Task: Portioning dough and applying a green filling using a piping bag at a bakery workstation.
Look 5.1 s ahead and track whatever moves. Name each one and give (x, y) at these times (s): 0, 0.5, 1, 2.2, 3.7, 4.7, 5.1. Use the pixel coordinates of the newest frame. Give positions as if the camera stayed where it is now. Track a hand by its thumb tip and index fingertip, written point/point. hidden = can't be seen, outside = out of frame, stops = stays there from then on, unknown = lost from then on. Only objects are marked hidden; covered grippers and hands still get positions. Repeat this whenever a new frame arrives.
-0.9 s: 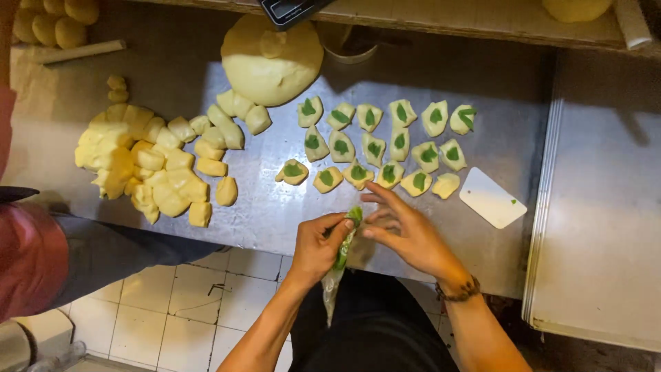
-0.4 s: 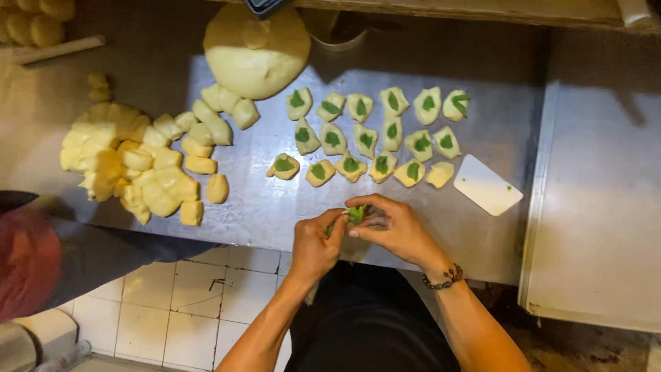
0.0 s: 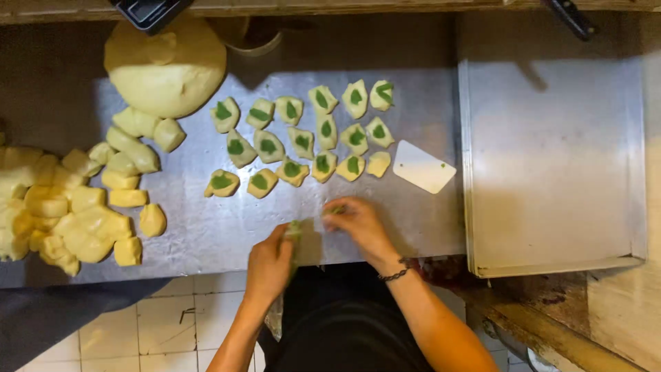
clear piping bag with green filling: (287, 263) (279, 283) (267, 279) outside stops
white plastic dough scraper: (423, 167) (423, 167) (423, 167) (423, 167) (385, 265) (242, 274) (228, 231)
left hand: (290, 236)/(293, 226) (286, 238)/(293, 231) (274, 235)/(282, 212) outside (379, 265)/(382, 268) (243, 280)/(254, 271) (231, 240)/(242, 233)
right hand: (328, 219)/(325, 211) (365, 184)/(376, 161) (361, 185)/(370, 159) (354, 255)/(361, 232) (413, 282)/(403, 258) (318, 151)/(320, 145) (265, 129)/(262, 102)

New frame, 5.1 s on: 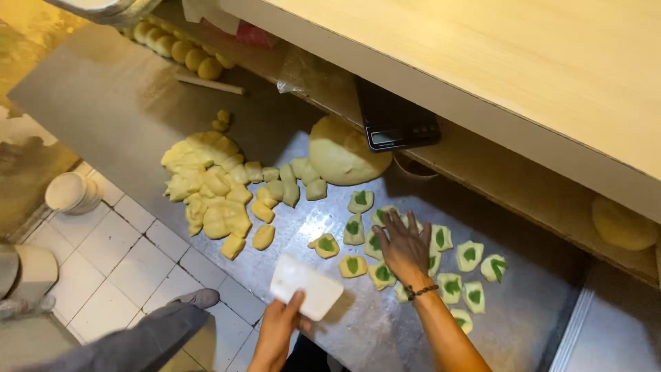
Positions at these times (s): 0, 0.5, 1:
white plastic dough scraper: (306, 287) (436, 218) hidden
left hand: (299, 293)/(307, 291) (428, 232)/(433, 234) (406, 254)/(408, 252)
right hand: (377, 231)/(387, 212) (430, 347)/(443, 333) (455, 357)/(460, 356)

